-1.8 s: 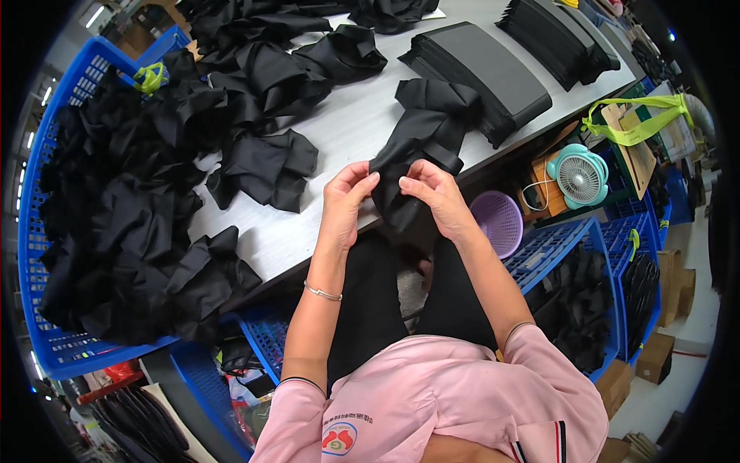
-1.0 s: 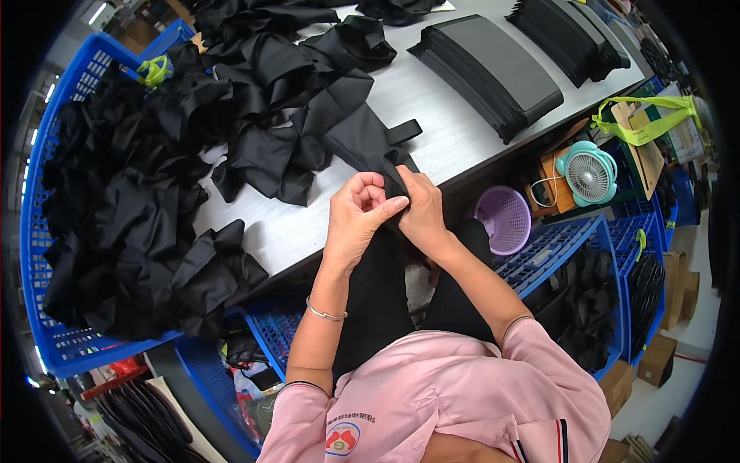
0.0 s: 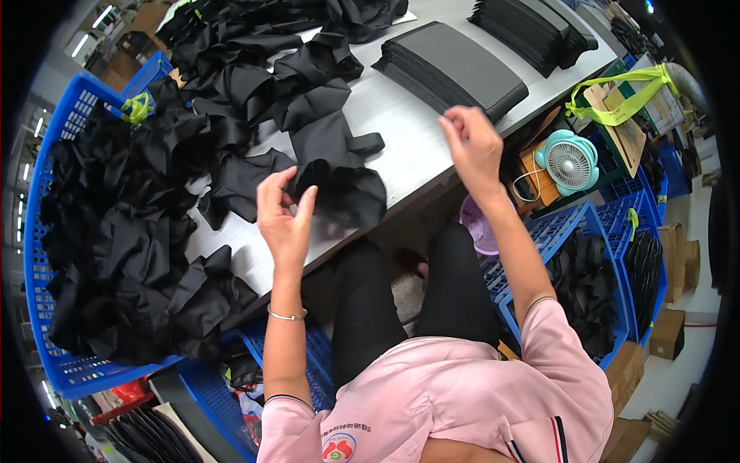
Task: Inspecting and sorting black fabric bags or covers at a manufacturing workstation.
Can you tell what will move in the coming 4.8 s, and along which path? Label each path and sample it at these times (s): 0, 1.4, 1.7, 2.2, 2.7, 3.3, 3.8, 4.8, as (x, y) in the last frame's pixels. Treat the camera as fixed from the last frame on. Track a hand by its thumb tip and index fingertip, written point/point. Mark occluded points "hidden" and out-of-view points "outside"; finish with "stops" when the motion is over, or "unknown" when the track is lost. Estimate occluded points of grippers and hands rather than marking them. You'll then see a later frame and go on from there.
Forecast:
black fabric cover with loop: (327, 150) (335, 176) (335, 176) (349, 166) (430, 221) (429, 241) (423, 247) (379, 182)
dark gray flat insert panel: (460, 64) (369, 281) (424, 272) (406, 266) hidden hidden hidden hidden
left hand: (313, 189)/(294, 170) (380, 286)/(392, 262) (411, 278)/(381, 243) (349, 226)/(359, 205) (411, 312)/(412, 282) (407, 295)/(416, 257) (419, 294)/(419, 263) (361, 256)/(366, 239)
right hand: (443, 124)/(451, 115) (425, 299)/(435, 293) (445, 298)/(438, 272) (410, 261)/(406, 239) (436, 224)/(421, 211) (446, 244)/(426, 225) (439, 243)/(420, 242) (380, 229)/(372, 215)

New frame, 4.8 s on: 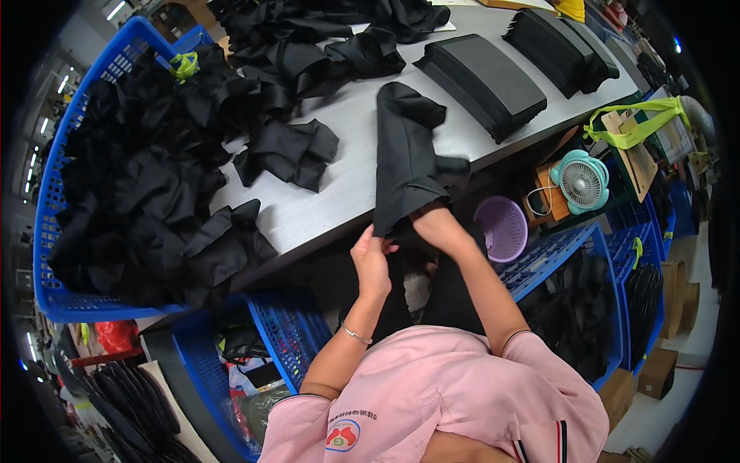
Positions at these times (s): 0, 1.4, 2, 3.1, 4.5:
black fabric cover with loop: (408, 160) (390, 181) (399, 202) (400, 209) (376, 226)
left hand: (380, 233)/(386, 218) (409, 196)/(414, 170) (391, 161)/(371, 129) (375, 165)/(356, 141) (342, 294)/(340, 291)
right hand: (401, 209)/(394, 196) (385, 238)/(381, 219) (436, 268)/(449, 253) (425, 247)/(422, 237) (406, 171)/(413, 167)

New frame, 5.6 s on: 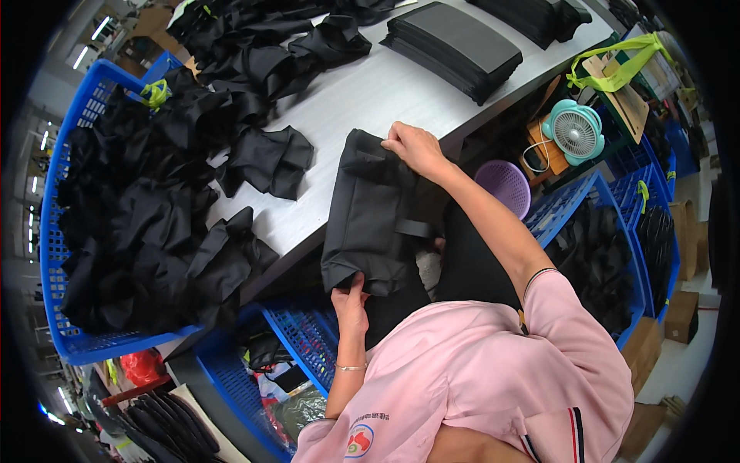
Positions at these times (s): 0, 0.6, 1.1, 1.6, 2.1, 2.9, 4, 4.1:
black fabric cover with loop: (370, 214) (400, 257) (424, 278) (463, 284) (470, 268) (429, 230) (424, 255) (423, 255)
left hand: (358, 272)/(357, 275) (364, 303)/(364, 298) (378, 316)/(378, 307) (399, 302)/(397, 297) (406, 290)/(398, 279) (357, 228)/(346, 221) (354, 251)/(351, 253) (353, 250)/(351, 253)
right hand: (385, 145)/(396, 142) (448, 203)/(443, 191) (490, 239)/(491, 186) (511, 277)/(507, 266) (516, 266)/(513, 256) (482, 238)/(479, 223) (486, 249)/(484, 257) (485, 249)/(484, 257)

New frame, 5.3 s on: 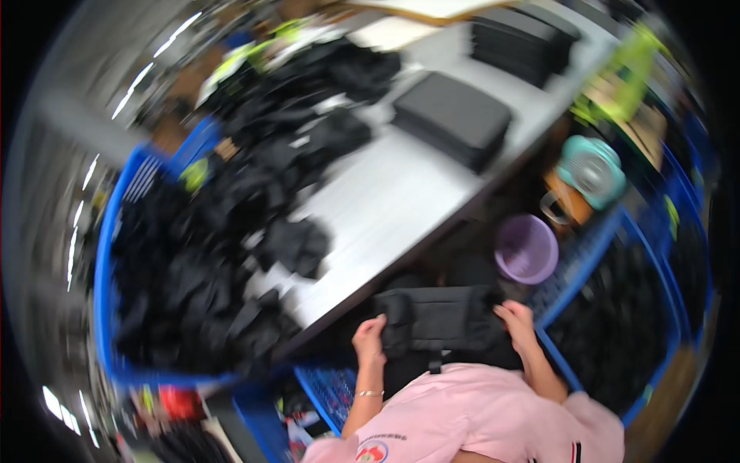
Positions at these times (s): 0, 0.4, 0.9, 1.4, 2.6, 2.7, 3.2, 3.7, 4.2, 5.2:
black fabric cover with loop: (439, 319) (438, 311) (645, 296) hidden hidden hidden hidden hidden hidden hidden
black fabric cover with loop: (294, 245) (294, 245) (294, 245) (294, 245) (373, 237) (377, 244) (388, 250) (472, 273) (483, 313) (484, 311)
left hand: (382, 318)/(378, 321) (374, 315)/(374, 310) (387, 309)/(387, 310) (401, 315)/(401, 313) (363, 299)/(338, 280) (389, 288)/(358, 266) (395, 268)/(395, 263) (492, 349)/(493, 331) (448, 292)/(422, 257) (427, 285)/(421, 279)
right hand: (494, 307)/(496, 315) (491, 317)/(491, 311) (636, 352)/(637, 342) (565, 299)/(564, 295) (397, 260)/(390, 251) (402, 263)/(398, 256) (440, 284)/(442, 269) (442, 216)/(436, 203) (465, 285)/(469, 247) (452, 294)/(441, 265)

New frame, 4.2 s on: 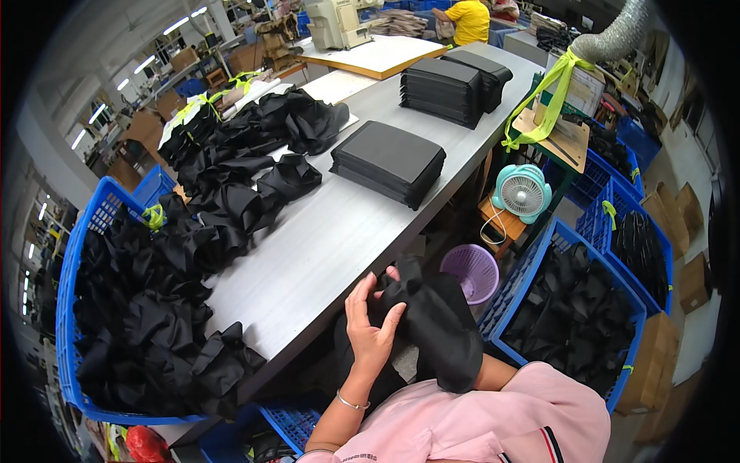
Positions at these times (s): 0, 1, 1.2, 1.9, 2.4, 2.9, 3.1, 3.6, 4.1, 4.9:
black fabric cover with loop: (435, 322) (436, 322) (426, 292) (338, 325) (380, 325) (430, 366) (414, 360) (343, 363) (340, 368) (357, 355)
left hand: (399, 305)/(373, 277) (381, 304)/(374, 298) (442, 345)/(419, 321) (289, 274)/(294, 273) (346, 307)/(349, 314) (395, 359)/(408, 351) (428, 331)/(439, 318) (305, 296)/(314, 290) (325, 312)/(326, 299) (377, 341)/(372, 323)
right hand: (414, 298)/(414, 267) (404, 305)/(390, 283) (401, 290)/(391, 273) (393, 368)/(382, 364) (395, 303)/(387, 288) (360, 338)/(359, 337) (345, 367)/(345, 367) (381, 329)/(378, 322) (378, 328)/(377, 336) (376, 317)/(367, 304)

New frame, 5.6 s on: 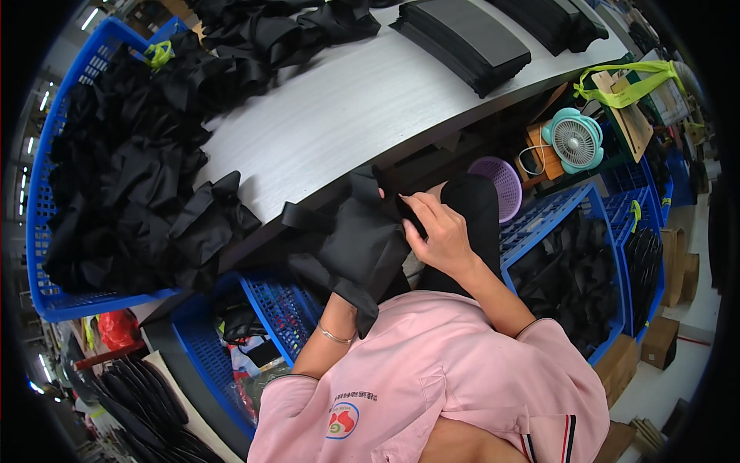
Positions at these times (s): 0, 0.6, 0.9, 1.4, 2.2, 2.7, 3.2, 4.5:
black fabric cover with loop: (356, 247) (333, 180) (343, 135) (359, 132) (344, 117) (353, 119) (365, 96) (346, 101)
left hand: (398, 225)/(384, 197) (312, 206)/(320, 181) (340, 193)/(346, 184) (343, 157)/(346, 146) (341, 141)/(343, 132) (350, 151)/(345, 130) (341, 136)/(332, 123) (329, 143)/(297, 126)
right hand: (413, 219)/(411, 200) (415, 153)/(412, 148) (421, 98)/(422, 83) (384, 167)/(382, 154) (386, 145)/(385, 121) (388, 128)/(385, 128) (426, 113)/(426, 102) (441, 78)/(452, 58)

